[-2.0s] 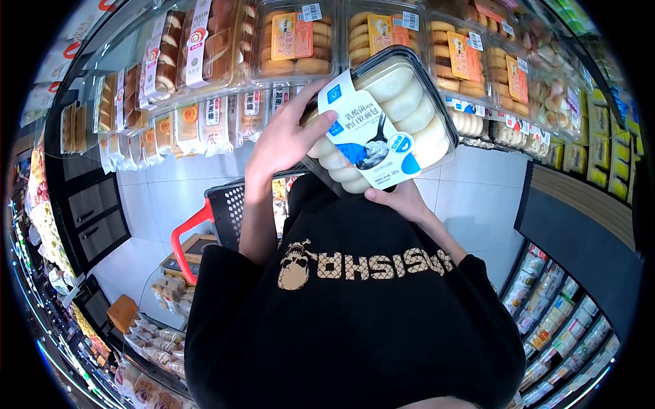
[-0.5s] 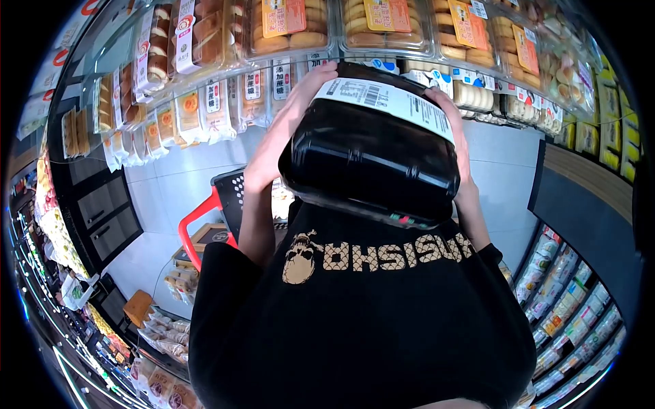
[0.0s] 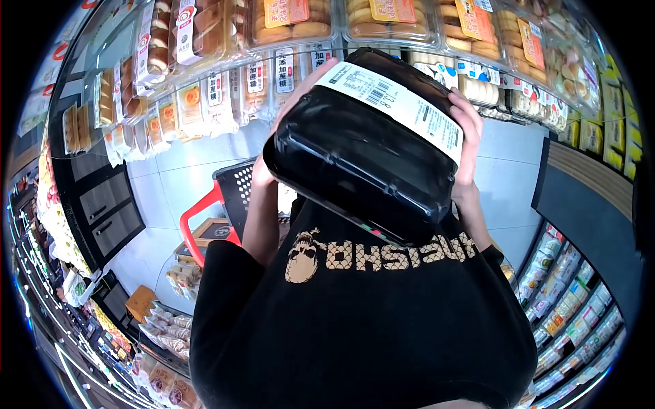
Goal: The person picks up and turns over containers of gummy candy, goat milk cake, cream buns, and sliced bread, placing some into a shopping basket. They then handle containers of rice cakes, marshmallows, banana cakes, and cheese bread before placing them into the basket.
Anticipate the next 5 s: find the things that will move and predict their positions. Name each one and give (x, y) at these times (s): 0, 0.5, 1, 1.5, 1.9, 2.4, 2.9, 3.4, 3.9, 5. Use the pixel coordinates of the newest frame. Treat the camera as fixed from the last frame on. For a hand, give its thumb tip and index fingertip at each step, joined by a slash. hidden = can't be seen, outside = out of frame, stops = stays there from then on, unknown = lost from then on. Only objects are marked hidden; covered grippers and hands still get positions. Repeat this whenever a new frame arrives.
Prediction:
black tray of white cream buns with blue label: (366, 145) (362, 139) (403, 160) (361, 133) (361, 96) (376, 77) stops
clear box of cone cakes with purple label: (573, 70) (573, 70) (573, 70) (573, 70) (573, 70) (573, 70) (573, 70) (573, 70) (573, 70) (563, 96)
left hand: (335, 119)/(329, 65) (327, 116)/(319, 68) (342, 159)/(344, 124) (333, 140)/(320, 102) (346, 112)/(337, 100) (363, 84)/(339, 66) (340, 86)/(344, 90) (332, 148)/(333, 151) (425, 126)/(420, 125) (573, 118)/(569, 107)
right hand: (413, 143)/(456, 104) (415, 132)/(449, 92) (421, 101)/(424, 63) (396, 136)/(404, 90) (386, 116)/(390, 111) (407, 91)/(399, 94) (407, 117)/(419, 111) (432, 148)/(435, 149) (493, 136)/(489, 133) (582, 128)/(566, 112)

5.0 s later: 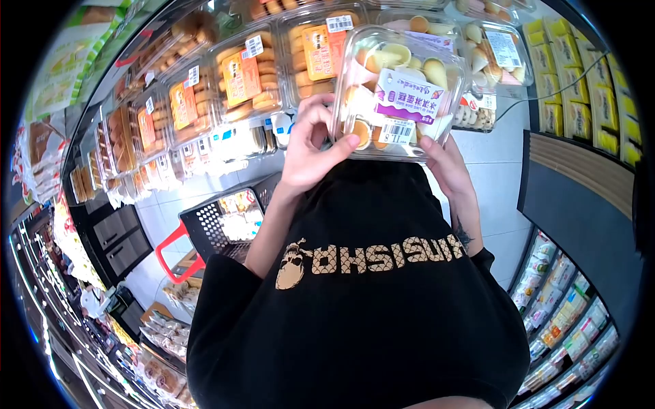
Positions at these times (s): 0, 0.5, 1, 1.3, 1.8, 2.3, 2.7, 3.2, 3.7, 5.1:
clear box of cone cakes with purple label: (399, 94) (358, 112) (378, 168) (383, 171) (436, 78) (441, 55) stops
black shopping basket with red handle: (223, 223) (223, 223) (223, 223) (223, 223) (223, 223) (223, 223) (223, 223) (223, 223) (240, 236) (276, 237)
left hand: (355, 140)/(337, 127) (339, 171)/(314, 111) (320, 159)/(301, 115) (330, 169)/(305, 121) (384, 126)/(371, 100) (405, 95)/(397, 70) (376, 152)/(378, 149) (293, 216)/(297, 214) (265, 248)/(265, 248) (322, 233)/(317, 229)
right hand: (423, 135)/(418, 114) (390, 164)/(404, 103) (409, 154)/(446, 106) (405, 161)/(434, 116) (444, 133)/(445, 113) (476, 101)/(472, 91) (427, 140)/(428, 132) (406, 202)/(406, 202) (265, 204)/(279, 187) (310, 215)/(304, 205)

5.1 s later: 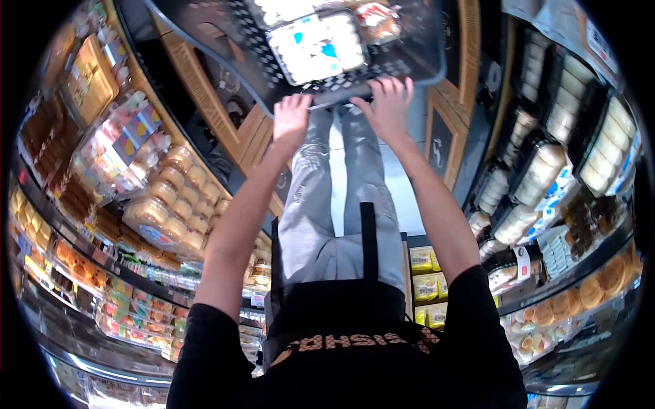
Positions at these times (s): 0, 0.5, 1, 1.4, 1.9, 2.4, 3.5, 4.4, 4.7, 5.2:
black tray of white cream buns with blue label: (317, 47) (320, 79) (328, 81) (356, 121) (446, 241) (532, 263) (569, 219) stops
left hand: (304, 112)/(309, 98) (316, 120)/(296, 92) (317, 97)/(292, 94) (324, 140)/(283, 110) (402, 275)/(412, 209) (514, 293)/(555, 246) (573, 235)/(571, 184) (392, 61)/(378, 55) (462, 104)/(448, 93) (590, 290)/(583, 266)
right hand: (355, 100)/(372, 82) (363, 105)/(378, 91) (352, 90)/(376, 78) (387, 156)/(413, 122) (430, 304)/(462, 251) (497, 286)/(493, 253) (555, 259)/(546, 233) (408, 196)/(402, 188) (431, 201)/(424, 194) (557, 307)/(556, 288)

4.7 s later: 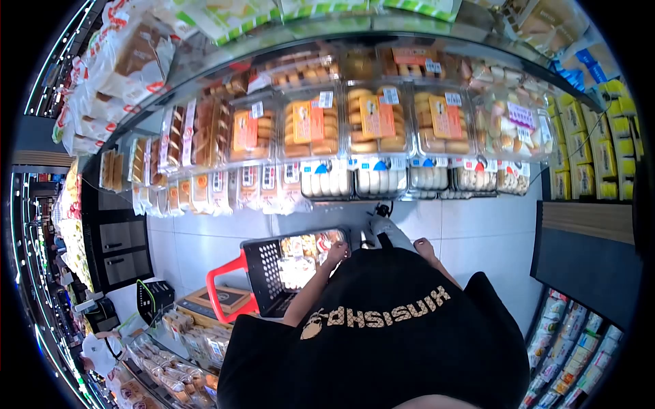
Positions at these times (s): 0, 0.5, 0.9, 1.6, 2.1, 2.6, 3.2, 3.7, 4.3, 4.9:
green and white bag of sliced bread: (227, 14) (227, 14) (227, 14) (218, 14) (224, 175) (325, 178) (325, 179) (331, 181) (341, 181) (372, 209)
left hand: (346, 243)/(346, 244) (353, 213)/(353, 216) (232, 67)/(227, 52) (199, 26)/(189, 20) (231, 199)/(232, 165) (287, 208)/(297, 174) (295, 199)/(299, 169) (301, 211)/(307, 177) (288, 209)/(297, 153) (329, 233)/(338, 181)
right hand: (414, 241)/(416, 242) (390, 205)/(389, 203) (279, 90)/(286, 42) (212, 42)/outside (261, 206)/(260, 126) (308, 231)/(325, 189) (328, 196)/(334, 183) (320, 220)/(331, 190) (345, 209)/(348, 186) (412, 241)/(386, 216)

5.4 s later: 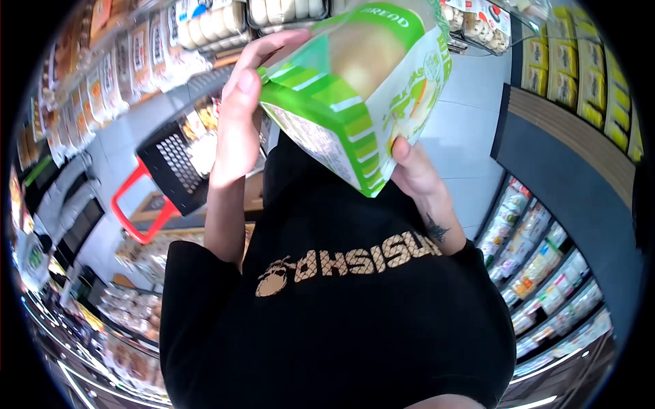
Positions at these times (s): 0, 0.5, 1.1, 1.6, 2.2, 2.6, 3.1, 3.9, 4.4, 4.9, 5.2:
green and white bag of sliced bread: (363, 90) (317, 112) (222, 151) (222, 123) (224, 117) (217, 108) (217, 116) stops
black shopping basket with red handle: (189, 158) (189, 158) (189, 158) (189, 158) (189, 158) (189, 158) (189, 158) (231, 134) (215, 149) (171, 224) (171, 224)
left hand: (252, 67)/(296, 31) (259, 135)/(265, 115) (210, 173)/(213, 159) (215, 145)/(216, 136) (208, 129)/(215, 122) (203, 118)/(206, 113) (227, 132)/(226, 133) (257, 148)/(249, 144) (245, 165)/(238, 159) (256, 175)/(253, 174) (271, 225)/(272, 219)
right hand: (401, 143)/(359, 102) (315, 166)/(317, 137) (227, 149)/(214, 141) (216, 131)/(210, 124) (212, 120)/(220, 113) (208, 108)/(215, 107) (225, 121)/(222, 112) (250, 137)/(243, 139) (241, 156)/(235, 154) (247, 147)/(242, 141) (245, 147)/(250, 139)

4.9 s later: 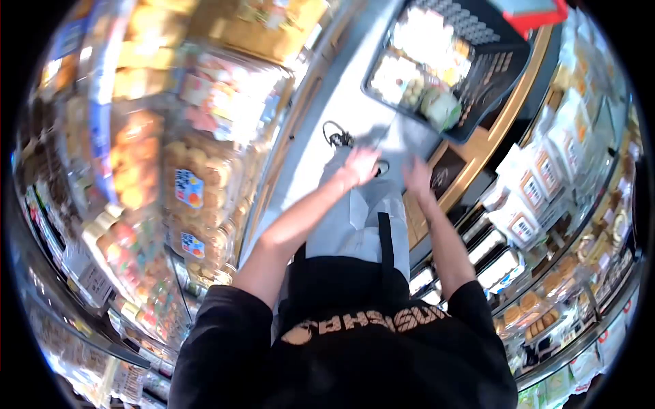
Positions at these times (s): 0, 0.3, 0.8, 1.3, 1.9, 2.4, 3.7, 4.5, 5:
clear box of pastel marshmallows: (233, 96) (233, 96) (233, 96) (233, 96) (251, 120) (252, 168) (187, 268) (214, 251) (220, 248)
left hand: (372, 164)/(375, 157) (299, 147)/(305, 148) (291, 161)/(295, 159) (243, 151)/(249, 144) (252, 172)/(258, 163) (229, 247)/(220, 234) (178, 321)/(163, 306) (226, 317)/(213, 293) (200, 311)/(204, 290)
right hand: (402, 165)/(409, 159) (409, 180)/(408, 180) (383, 97)/(385, 106) (265, 75)/(271, 69) (273, 79)/(282, 81) (310, 156)/(303, 148) (260, 320)/(256, 314) (278, 309)/(236, 217) (280, 297)/(247, 206)

